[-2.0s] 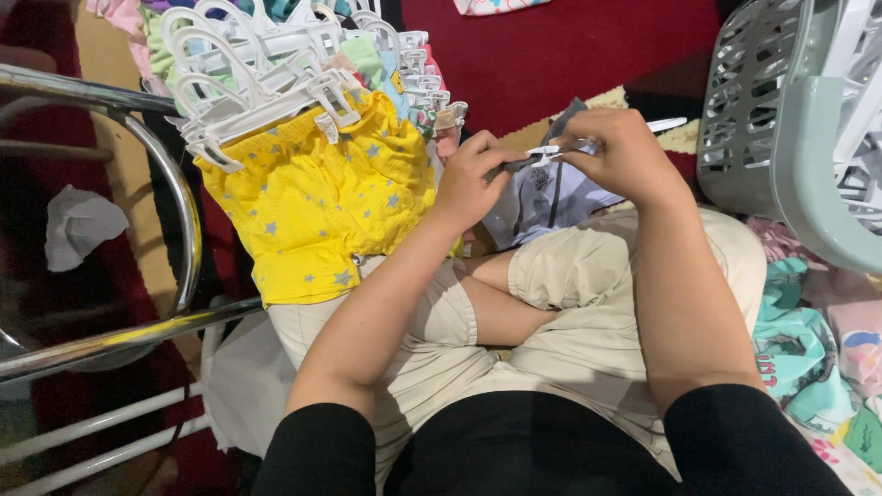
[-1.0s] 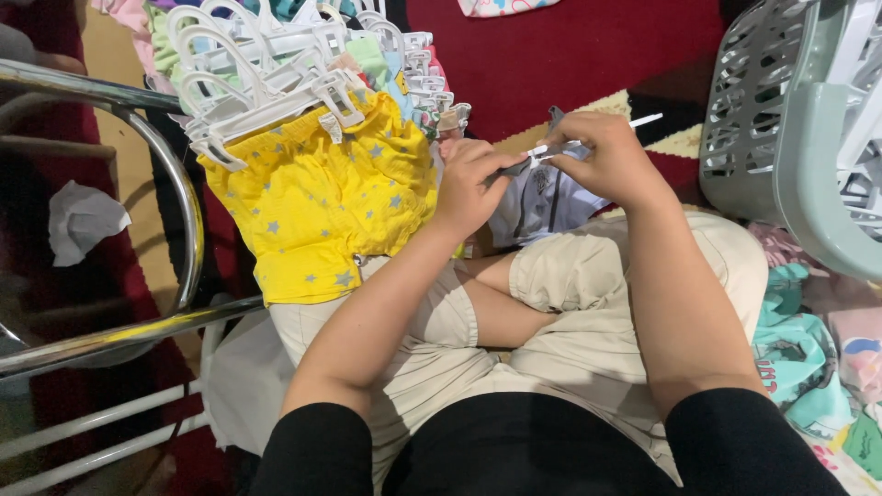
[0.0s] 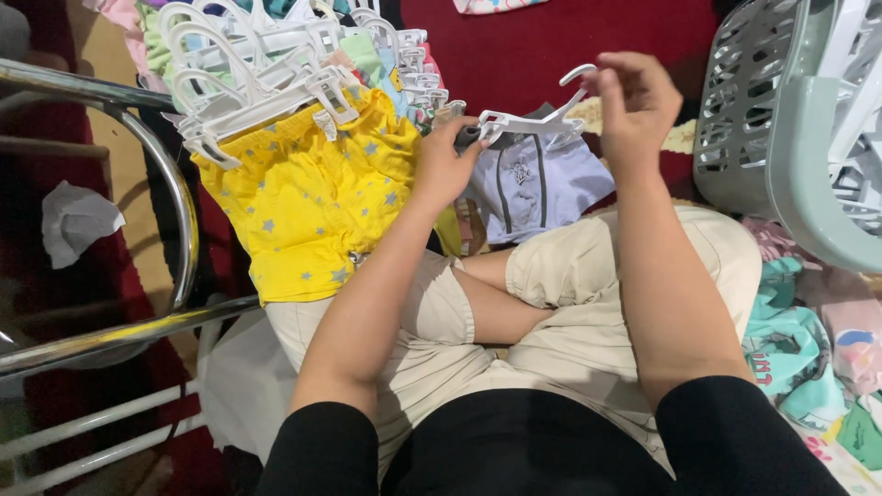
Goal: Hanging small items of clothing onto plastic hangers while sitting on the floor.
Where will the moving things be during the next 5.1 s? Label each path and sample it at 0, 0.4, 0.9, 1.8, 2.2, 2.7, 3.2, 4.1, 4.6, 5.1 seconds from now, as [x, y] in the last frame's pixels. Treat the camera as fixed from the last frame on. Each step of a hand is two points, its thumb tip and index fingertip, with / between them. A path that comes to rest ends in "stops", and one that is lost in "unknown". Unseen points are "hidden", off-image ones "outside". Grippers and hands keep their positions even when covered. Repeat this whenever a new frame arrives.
white plastic clip hanger: [532, 124] [524, 123] [521, 128] [527, 113] [538, 79] [532, 68] [531, 72] [536, 78] [516, 163] [511, 155]
lavender boxer briefs with gray waistband: [535, 179] [531, 179] [529, 179] [517, 160] [535, 128] [537, 134] [545, 137] [548, 123] [550, 188] [549, 182]
left hand: [481, 145]/[475, 122] [471, 148]/[464, 126] [470, 149]/[464, 129] [455, 135]/[444, 113] [444, 119]/[436, 101] [445, 117]/[440, 106] [450, 123]/[443, 107] [464, 141]/[435, 99] [516, 176]/[517, 139] [507, 163]/[500, 139]
right hand: [604, 74]/[606, 61] [581, 91]/[566, 100] [566, 107]/[557, 108] [593, 88]/[586, 90] [631, 87]/[622, 77] [640, 87]/[641, 86] [634, 89]/[633, 68] [620, 102]/[643, 56] [532, 175]/[533, 133] [539, 160]/[539, 126]

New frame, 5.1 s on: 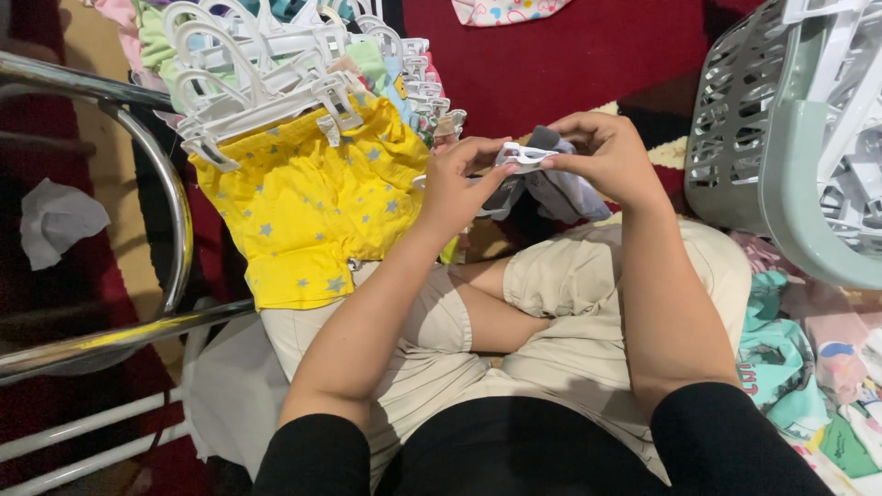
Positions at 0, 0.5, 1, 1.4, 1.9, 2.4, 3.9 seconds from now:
white plastic clip hanger: [518, 158] [520, 160] [493, 146] [497, 149] [509, 151] [510, 157] [549, 59]
lavender boxer briefs with gray waistband: [554, 187] [550, 191] [547, 178] [544, 181] [539, 186] [538, 190] [541, 128]
left hand: [515, 166]/[509, 142] [513, 169]/[508, 147] [493, 149]/[482, 142] [493, 151]/[481, 145] [506, 157]/[495, 150] [507, 165]/[502, 157] [445, 112]/[442, 105]
right hand: [545, 165]/[546, 132] [549, 155]/[545, 141] [565, 134]/[560, 124] [558, 136]/[552, 130] [547, 144]/[542, 140] [539, 146]/[537, 142] [635, 93]/[640, 78]

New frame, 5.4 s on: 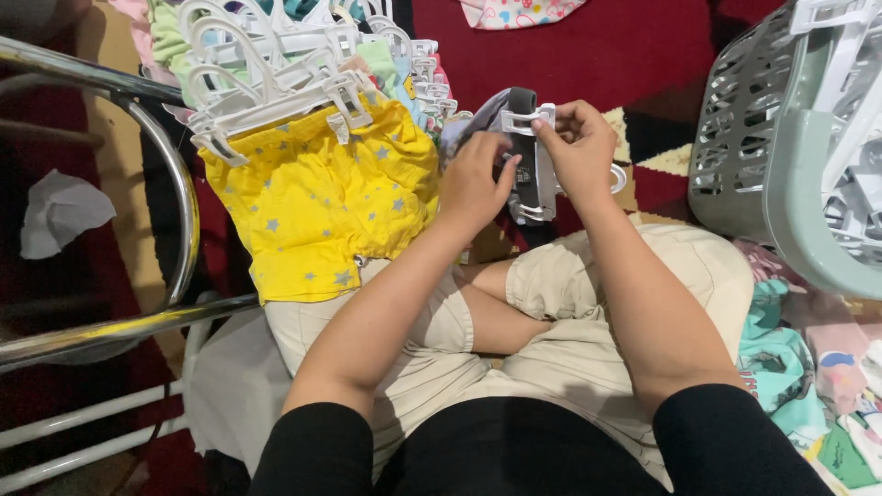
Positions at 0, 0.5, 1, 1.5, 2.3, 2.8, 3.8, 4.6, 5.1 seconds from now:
white plastic clip hanger: [546, 163] [532, 166] [536, 167] [539, 169] [528, 169] [527, 171] [502, 80] [517, 97] [497, 82]
lavender boxer briefs with gray waistband: [499, 138] [492, 136] [499, 143] [500, 145] [506, 175] [505, 177] [499, 146] [516, 169] [506, 135]
left hand: [518, 159]/[509, 148] [515, 156]/[494, 143] [515, 163]/[506, 156] [514, 167]/[507, 161] [490, 146]/[494, 141] [492, 148]/[492, 135] [409, 100]/[400, 101] [437, 126]/[426, 124] [483, 173]/[488, 154]
right hand: [536, 124]/[548, 115] [529, 130]/[540, 126] [530, 132]/[542, 129] [530, 132]/[542, 129] [509, 154]/[518, 141] [506, 155]/[510, 140] [612, 119]/[609, 108] [623, 106]/[623, 113] [556, 141]/[557, 139]

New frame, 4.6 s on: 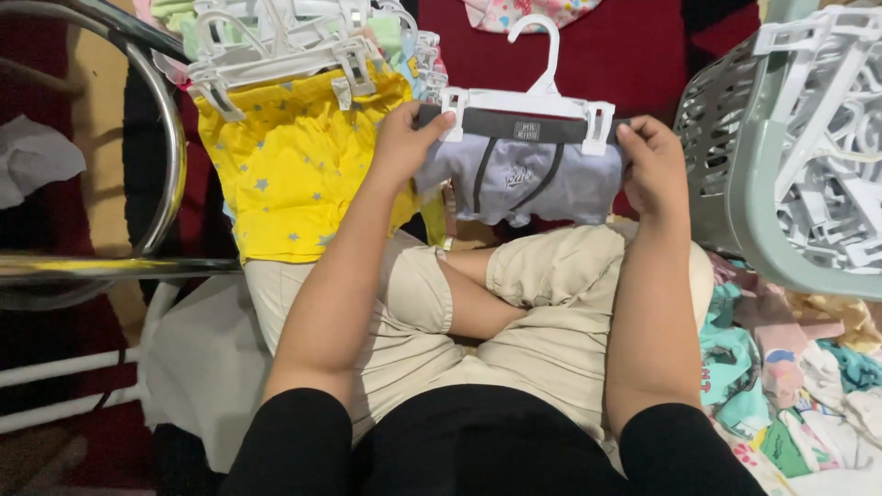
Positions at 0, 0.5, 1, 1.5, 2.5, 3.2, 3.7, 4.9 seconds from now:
lavender boxer briefs with gray waistband: [521, 171] [514, 139] [514, 142] [511, 143] [518, 146] [522, 136] [535, 137] [528, 146]
left hand: [454, 119]/[441, 116] [489, 171]/[496, 153] [470, 194]/[469, 180] [464, 195]/[467, 178] [471, 186]/[478, 187] [488, 153]/[488, 146] [493, 137]/[496, 127] [505, 131]/[489, 139]
right hand: [624, 127]/[623, 133] [557, 152]/[558, 151] [517, 201]/[526, 195] [512, 194]/[522, 183] [535, 188]/[539, 189] [569, 152]/[564, 152] [580, 154]/[579, 132] [579, 129]/[586, 148]

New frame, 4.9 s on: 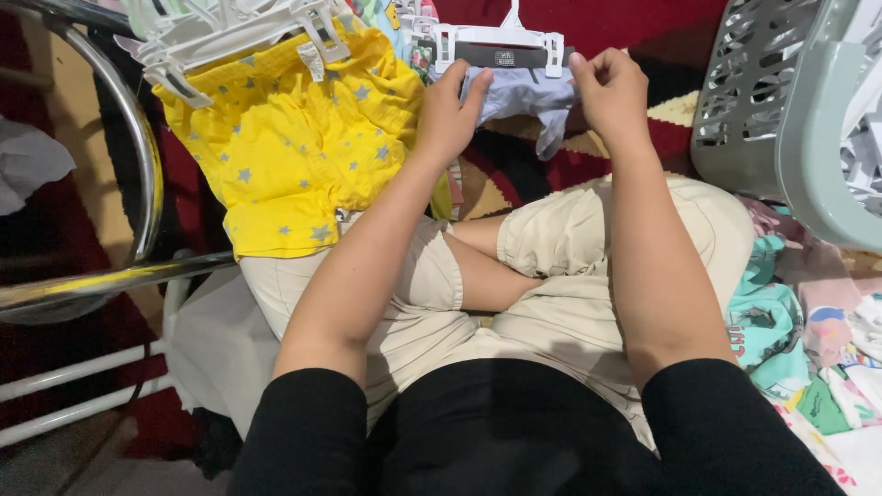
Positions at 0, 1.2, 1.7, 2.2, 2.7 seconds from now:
left hand: [487, 76]/[472, 88] [478, 75]/[468, 53] [486, 84]/[459, 42] [488, 79]/[466, 98] [473, 77]/[455, 97]
right hand: [577, 61]/[586, 84] [605, 48]/[596, 68] [576, 76]/[607, 38] [579, 72]/[611, 33] [581, 85]/[613, 29]

